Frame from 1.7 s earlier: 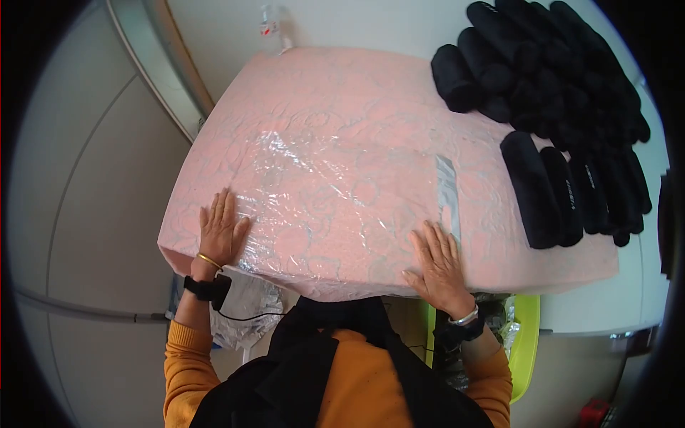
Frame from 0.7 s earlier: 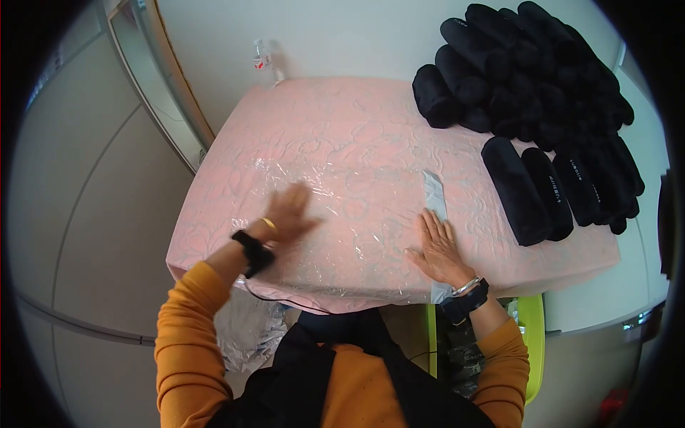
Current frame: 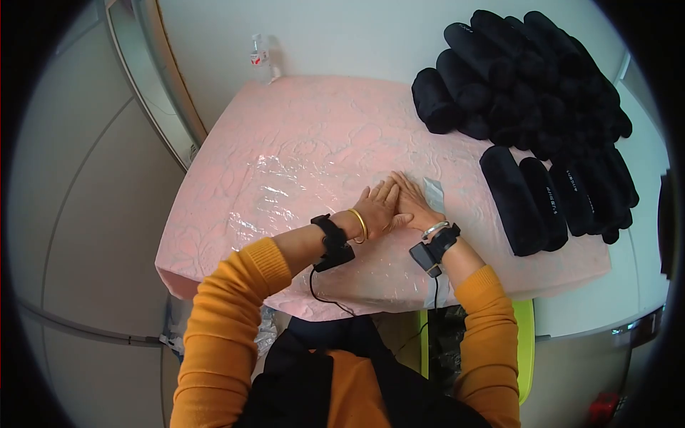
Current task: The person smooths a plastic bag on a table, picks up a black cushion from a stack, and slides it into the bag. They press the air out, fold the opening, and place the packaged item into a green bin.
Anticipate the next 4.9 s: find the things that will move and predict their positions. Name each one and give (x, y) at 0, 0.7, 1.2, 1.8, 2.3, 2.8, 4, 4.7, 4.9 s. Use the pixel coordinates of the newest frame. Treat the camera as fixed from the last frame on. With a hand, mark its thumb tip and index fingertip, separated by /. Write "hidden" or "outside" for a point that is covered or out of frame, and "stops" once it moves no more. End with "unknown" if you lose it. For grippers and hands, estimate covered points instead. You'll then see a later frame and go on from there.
clear plastic bag: (337, 227) (370, 202) (354, 199) (353, 230) (347, 231) (348, 251) (342, 238) stops
left hand: (401, 220)/(388, 186) (321, 198)/(311, 164) (367, 265)/(372, 228) (285, 281)/(277, 243) (351, 268)/(344, 230) (301, 287)/(283, 247) (272, 229)/(254, 190) (334, 192)/(322, 165) (309, 184)/(296, 160)
right hand: (383, 205)/(388, 177) (426, 201)/(444, 190) (383, 259)/(393, 223) (389, 318)/(398, 279) (382, 270)/(395, 233) (387, 312)/(404, 270) (417, 242)/(437, 206) (383, 205)/(399, 177) unknown

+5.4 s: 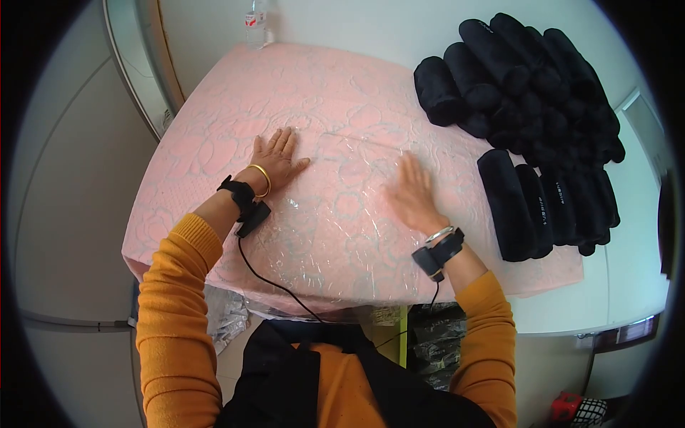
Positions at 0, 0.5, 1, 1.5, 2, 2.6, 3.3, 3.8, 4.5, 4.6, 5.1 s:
clear plastic bag: (340, 223) (340, 222) (307, 210) (312, 210) (351, 192) (344, 174) (355, 177) (368, 201) (387, 210) (388, 210) (372, 207)
right hand: (386, 188)/(404, 159) (420, 200)/(435, 180) (424, 296)/(418, 297) (393, 285)/(389, 285) (423, 219)/(442, 196) (390, 254)/(392, 225) (435, 233)/(444, 210) (405, 230)/(410, 207) (428, 233)/(438, 217) (425, 230)/(435, 213) (387, 227)/(391, 205)

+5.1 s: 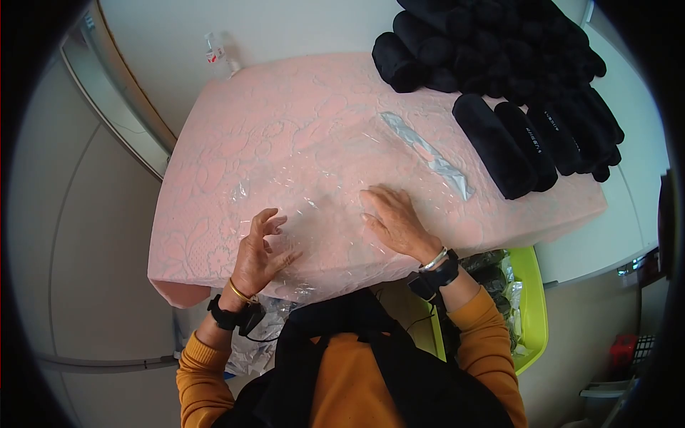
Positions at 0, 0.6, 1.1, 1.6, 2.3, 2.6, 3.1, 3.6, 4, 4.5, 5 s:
clear plastic bag: (348, 201) (362, 205) (379, 215) (381, 216) (353, 220) (352, 208) (385, 204) (367, 192) (330, 201) (332, 191) (358, 189)
left hand: (299, 263)/(273, 204) (328, 261)/(307, 213) (344, 288)/(355, 272) (350, 288)/(363, 273) (316, 262)/(313, 231) (330, 260)/(327, 216) (348, 256)/(365, 221) (330, 231)/(324, 199) (305, 260)/(298, 227) (296, 231)/(279, 205) (340, 256)/(335, 221)
right hand: (367, 218)/(365, 194) (329, 326)/(311, 308) (376, 287)/(377, 258) (385, 270)/(389, 246) (369, 274)/(366, 266) (383, 248)/(378, 230) (393, 285)/(390, 256) (394, 233)/(415, 204) (352, 247)/(367, 210) (363, 229)/(382, 201) (367, 249)/(373, 222)

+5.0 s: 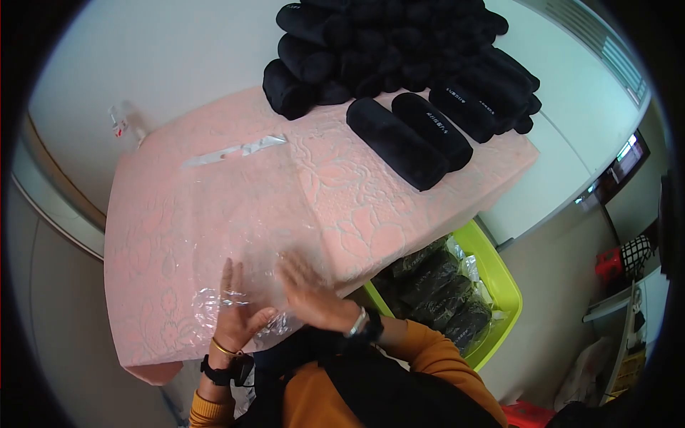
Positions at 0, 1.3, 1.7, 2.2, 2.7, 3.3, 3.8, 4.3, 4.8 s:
clear plastic bag: (257, 235) (255, 238) (236, 252) (180, 300) (180, 300) (184, 284) (154, 320) (131, 355) (175, 313)
black cushion with white lettering: (396, 143) (320, 183) (320, 184) (215, 186) (155, 263) (235, 356) (207, 364) (203, 322) (220, 261)
left hand: (264, 300)/(250, 270) (250, 335)/(252, 332) (244, 334)/(247, 318) (253, 321)/(197, 272) (169, 358)/(148, 322) (183, 415)/(173, 375) (171, 421)/(162, 385) (179, 382)/(165, 355) (178, 321)/(173, 292)
right hand: (291, 285)/(288, 258) (353, 215)/(365, 169) (353, 210)/(370, 166) (253, 274)/(266, 199) (275, 286)/(253, 259) (253, 260)/(249, 255) (209, 274)/(202, 269) (194, 316)/(185, 312) (195, 368)/(181, 363)

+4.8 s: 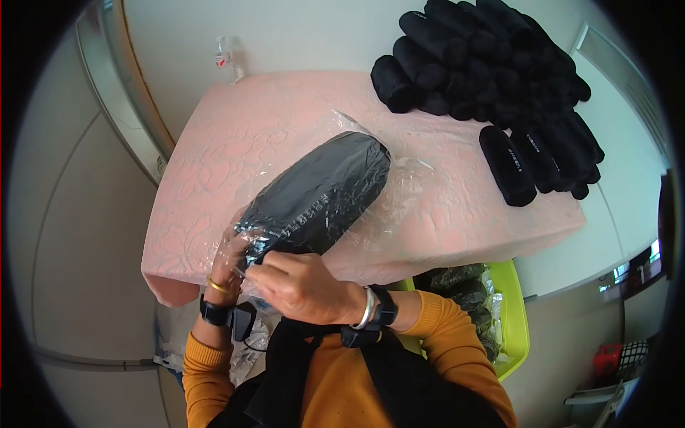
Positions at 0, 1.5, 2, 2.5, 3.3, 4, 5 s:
clear plastic bag: (321, 201) (375, 215) (362, 204) (371, 200) (397, 212) (373, 203) (365, 215)
black cushion with white lettering: (314, 200) (364, 199) (358, 206) (367, 207) (374, 203) (366, 206) (362, 207)
left hand: (259, 234)/(260, 207) (396, 232)/(405, 167) (345, 248)/(346, 175) (323, 249)/(331, 179) (369, 257)/(399, 179) (313, 251)/(327, 178) (311, 242)/(329, 181)
right hand: (264, 281)/(255, 270) (368, 213)/(368, 172) (392, 213)/(387, 176) (402, 212)/(397, 176) (362, 230)/(368, 178) (395, 239)/(385, 182) (391, 212)/(389, 173)

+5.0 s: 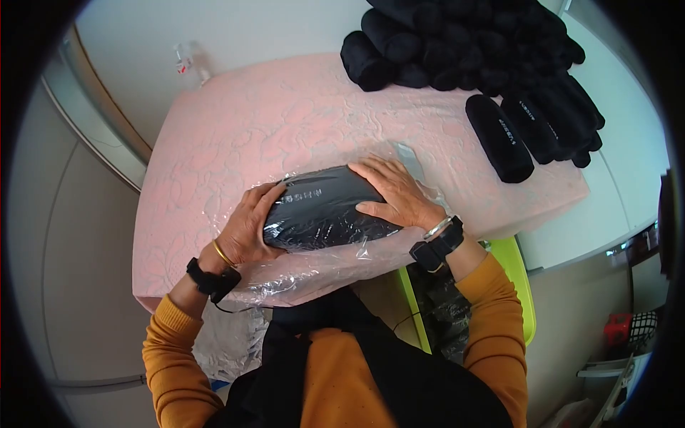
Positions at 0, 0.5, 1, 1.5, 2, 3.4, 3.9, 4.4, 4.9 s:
clear plastic bag: (326, 219) (327, 219) (331, 219) (319, 204) (301, 200) (329, 135) (405, 204) (469, 254) (458, 301)
black cushion with white lettering: (326, 208) (327, 215) (335, 200) (322, 205) (306, 201) (329, 135) (403, 202) (467, 258) (456, 301)
left hand: (278, 252)/(284, 187) (274, 263)/(281, 206) (256, 212)/(261, 178) (203, 174)/(212, 170) (354, 249)/(359, 178) (239, 186)/(263, 184) (346, 217)/(348, 200) (439, 283)/(443, 231) (371, 234)/(401, 182)
right hand: (358, 211)/(354, 165) (367, 227)/(366, 178) (454, 186)/(454, 149) (383, 208)/(384, 174) (341, 210)/(341, 163) (419, 207)/(425, 173) (439, 226)/(423, 199) (473, 285)/(469, 262) (460, 312)/(458, 311)

